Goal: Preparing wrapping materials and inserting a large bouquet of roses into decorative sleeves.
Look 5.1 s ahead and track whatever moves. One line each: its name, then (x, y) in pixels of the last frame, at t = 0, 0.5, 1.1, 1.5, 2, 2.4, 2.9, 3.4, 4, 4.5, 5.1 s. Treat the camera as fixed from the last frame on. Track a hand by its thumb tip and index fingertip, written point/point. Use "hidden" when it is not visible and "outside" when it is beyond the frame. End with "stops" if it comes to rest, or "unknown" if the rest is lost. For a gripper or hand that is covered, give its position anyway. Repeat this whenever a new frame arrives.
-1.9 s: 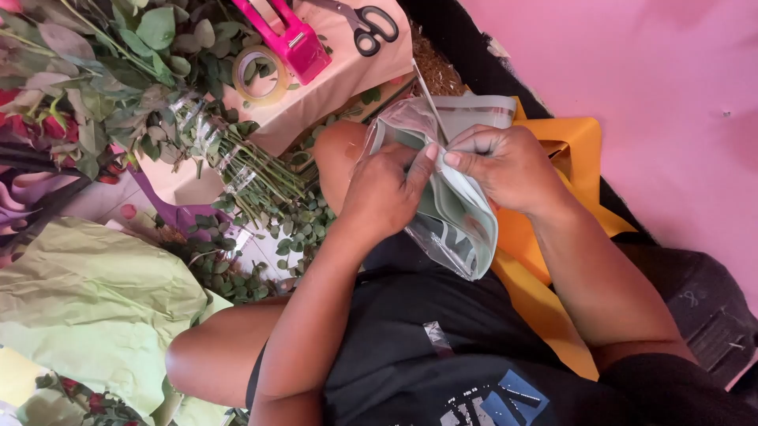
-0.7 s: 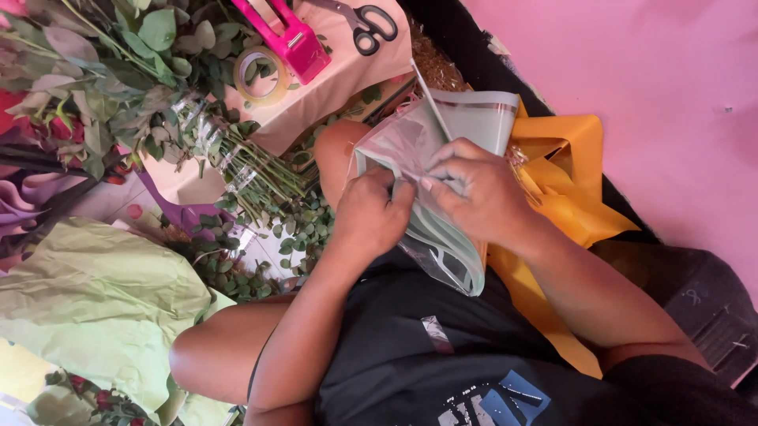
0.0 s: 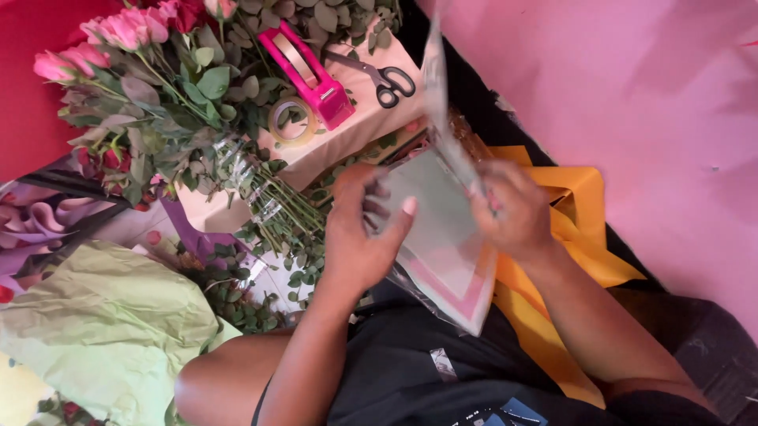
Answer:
white wrapping sheet with clear border: (445, 118) (448, 131) (409, 100) (410, 210) (384, 205) (378, 189) (379, 201) (378, 184) (401, 178) (393, 207) (387, 181)
clear plastic pack of wrapping sheets: (436, 237) (457, 300) (442, 299) stops
left hand: (411, 204)/(384, 176) (381, 196)/(396, 178) (291, 100)/(236, 74) (367, 131)/(367, 119) (365, 169)/(350, 145) (306, 176)/(292, 143) (334, 166)/(342, 162) (318, 161)/(333, 179) (338, 160)/(344, 167) (380, 165)/(367, 174) (363, 165)/(354, 167)
right hand: (474, 191)/(477, 180) (440, 208)/(445, 173) (499, 85)/(494, 97) (369, 142)/(375, 158) (365, 137)/(369, 155) (397, 122)/(408, 135) (384, 112)/(376, 145) (400, 133)/(407, 123) (472, 104)/(450, 93) (367, 154)/(388, 145) (435, 127)/(430, 125)

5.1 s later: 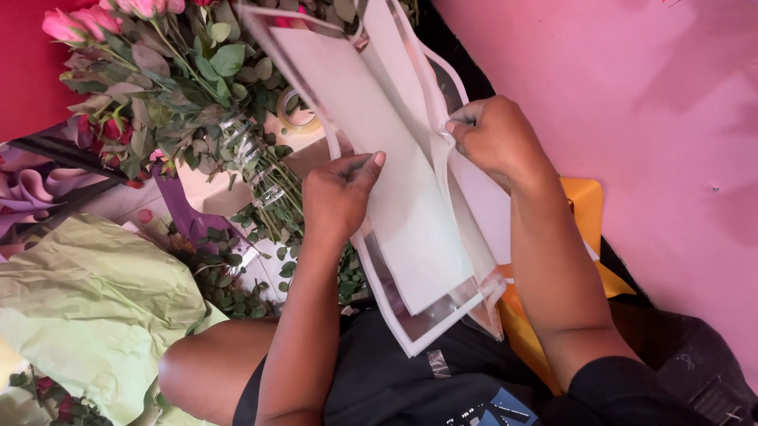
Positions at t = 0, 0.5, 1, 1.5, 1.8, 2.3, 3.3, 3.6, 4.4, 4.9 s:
white wrapping sheet with clear border: (403, 178) (420, 171) (411, 147) (413, 186) (415, 196) (423, 197) (429, 198) (436, 204) (414, 69) (403, 30)
left hand: (382, 159)/(371, 161) (413, 167)/(399, 158) (271, 153)/(283, 161) (396, 138)/(394, 148) (385, 137)/(388, 164) (413, 137)/(404, 155) (406, 132)/(400, 147) (404, 122)/(404, 163) (206, 23)/(257, 60) outside
right hand: (456, 128)/(450, 126) (445, 145)/(457, 141) (548, 107)/(556, 110) (416, 143)/(436, 143) (415, 139)/(431, 148) (416, 149)/(422, 151) (423, 147)/(423, 139) (412, 173)/(417, 146) outside outside

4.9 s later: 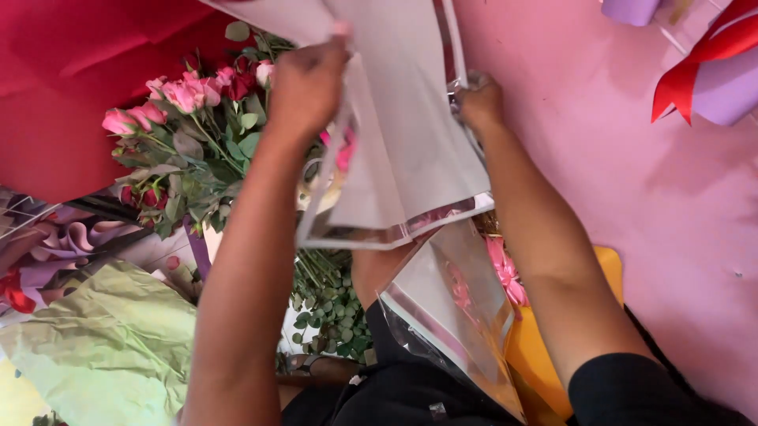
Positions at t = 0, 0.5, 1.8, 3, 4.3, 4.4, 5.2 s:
white wrapping sheet with clear border: (397, 118) (401, 114) (415, 232) stops
clear plastic pack of wrapping sheets: (452, 305) (452, 305) (433, 304) (430, 296) (437, 298) (440, 304) (441, 296)
left hand: (340, 42)/(345, 64) (407, 176)/(398, 158) (414, 337)/(413, 348) (422, 302)/(425, 317) (432, 307)/(419, 301) (421, 303)/(419, 301) (436, 324)/(427, 296)
right hand: (455, 86)/(467, 74) (455, 108)/(466, 115) (453, 344)/(452, 319) (438, 333)/(440, 311) (453, 311)/(456, 308) (464, 301)/(465, 296) (440, 343)/(441, 308)

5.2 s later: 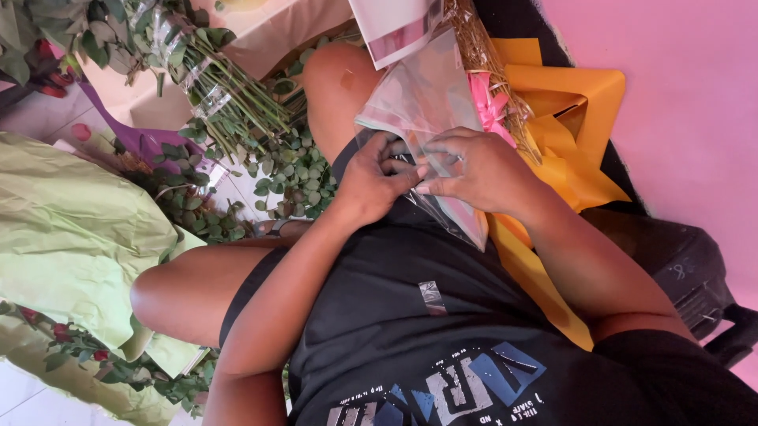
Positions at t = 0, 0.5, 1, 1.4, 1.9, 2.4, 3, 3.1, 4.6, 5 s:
right hand: (428, 194)/(428, 152) (435, 183)/(430, 156) (462, 150)/(462, 143) (456, 161)/(453, 157) (441, 187)/(437, 162) (441, 189)/(439, 161) (445, 180)/(442, 166) (445, 182)/(442, 171) (460, 162)/(458, 153) (461, 165)/(457, 161)

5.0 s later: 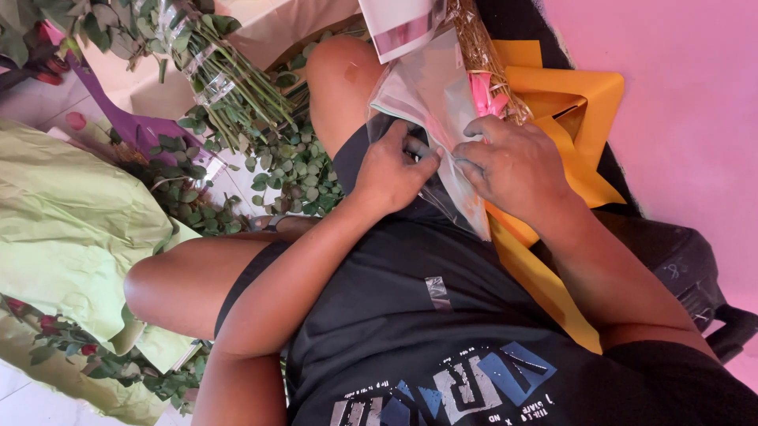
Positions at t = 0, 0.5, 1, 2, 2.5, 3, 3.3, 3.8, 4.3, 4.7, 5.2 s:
clear plastic pack of wrapping sheets: (434, 133) (435, 132) (433, 130) (437, 139) (426, 121) (433, 131) (434, 129) (436, 119) (437, 121) (435, 116) (436, 114)
left hand: (434, 159)/(420, 139) (420, 151)/(411, 146) (433, 153)/(429, 140) (415, 153)/(419, 119) (423, 152)/(422, 121) (424, 147)/(422, 112) (429, 147)/(428, 100) (423, 148)/(403, 83) (428, 149)/(404, 81) (433, 151)/(405, 80) (435, 146)/(414, 73)
right hand: (467, 159)/(463, 155) (459, 156)/(450, 152) (456, 162)/(451, 152) (468, 143)/(469, 135) (432, 137)/(427, 131) (433, 174)/(446, 149) (436, 174)/(450, 143) (445, 159)/(445, 138) (448, 162)/(448, 144) (442, 165)/(446, 142) (448, 153)/(450, 146)

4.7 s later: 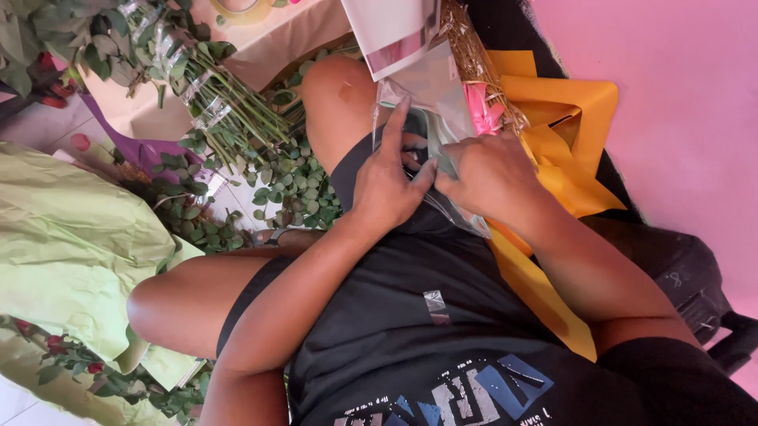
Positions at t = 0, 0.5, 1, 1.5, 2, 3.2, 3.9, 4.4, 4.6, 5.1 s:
clear plastic pack of wrapping sheets: (432, 133) (433, 130) (442, 137) (467, 151) (529, 146) (530, 123) (562, 189) (549, 181) (549, 171) (553, 178)
left hand: (431, 167)/(401, 100) (433, 162)/(409, 93) (430, 159)/(428, 97) (439, 126)/(452, 100) (441, 144)/(475, 76) (435, 96)/(446, 51) (521, 16)/(498, 16) (535, 41)/(515, 51) (547, 38)/(515, 55) (538, 61)/(511, 64)
right hand: (442, 179)/(445, 156) (447, 167)/(449, 160) (466, 142)/(472, 135) (503, 143)/(510, 134) (624, 103)/(630, 83) outside (580, 34)/(618, 5) (534, 104)/(523, 71) (546, 100)/(522, 84) (524, 119)/(519, 85)

